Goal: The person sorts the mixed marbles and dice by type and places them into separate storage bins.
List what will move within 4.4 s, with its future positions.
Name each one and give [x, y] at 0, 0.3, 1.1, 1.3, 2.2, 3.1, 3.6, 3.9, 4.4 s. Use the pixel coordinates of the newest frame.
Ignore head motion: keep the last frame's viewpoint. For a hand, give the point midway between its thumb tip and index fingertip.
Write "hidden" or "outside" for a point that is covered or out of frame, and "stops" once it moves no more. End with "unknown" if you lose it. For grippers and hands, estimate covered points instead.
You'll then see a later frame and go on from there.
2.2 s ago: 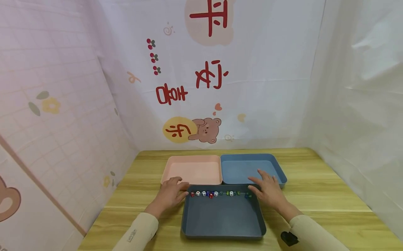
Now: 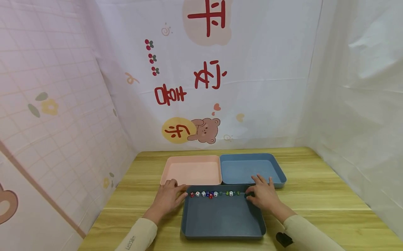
dark teal glass marble: [246, 196] [246, 196] [244, 194] [244, 194] [245, 177] [242, 171] [226, 166] stops
right hand: [249, 198] [248, 198] [247, 197] [246, 195] [249, 178] [249, 170] [251, 169] [250, 170] [247, 171]

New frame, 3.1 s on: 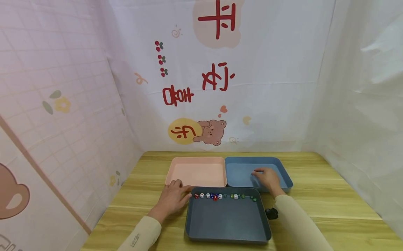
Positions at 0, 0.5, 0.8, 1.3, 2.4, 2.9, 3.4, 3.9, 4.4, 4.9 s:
dark teal glass marble: [253, 173] [242, 164] stops
right hand: [255, 173] [256, 172] [256, 174] [253, 174] [252, 181] [251, 185] [251, 188] [249, 192] [247, 196] [246, 198]

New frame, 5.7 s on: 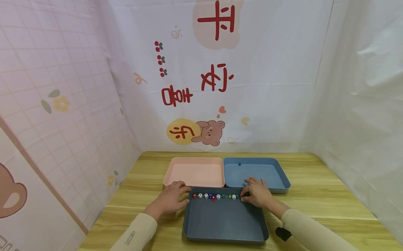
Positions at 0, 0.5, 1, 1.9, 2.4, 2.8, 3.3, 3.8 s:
green glass marble: [241, 197] [242, 195] [244, 188] [258, 175] [257, 173] [261, 169] stops
right hand: [243, 201] [244, 198] [246, 190] [257, 176] [258, 174] [259, 171] [260, 172] [261, 175]

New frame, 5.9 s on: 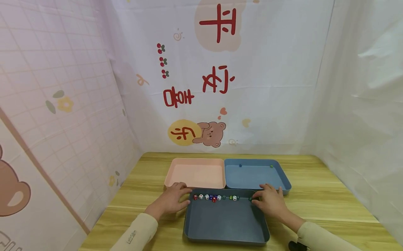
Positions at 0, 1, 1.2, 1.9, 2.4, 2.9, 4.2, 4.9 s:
teal-green glass marble: [253, 199] [252, 201] [252, 200] [246, 191] [250, 174] [253, 170] [227, 176] [227, 176]
right hand: [254, 203] [254, 205] [253, 204] [248, 193] [251, 175] [254, 170] [252, 173] [251, 178]

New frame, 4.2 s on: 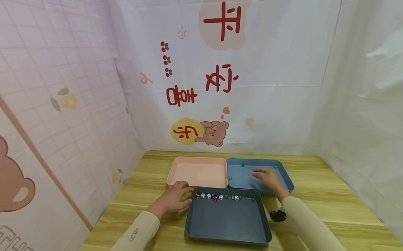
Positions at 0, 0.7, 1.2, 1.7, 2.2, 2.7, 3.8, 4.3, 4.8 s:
teal-green glass marble: [253, 199] [253, 199] [253, 199] [253, 200] [254, 200] [253, 199] [254, 180] [256, 172] [254, 168]
right hand: [254, 173] [253, 178] [252, 187] [253, 199] [255, 203] [255, 203] [255, 184] [258, 175] [257, 173]

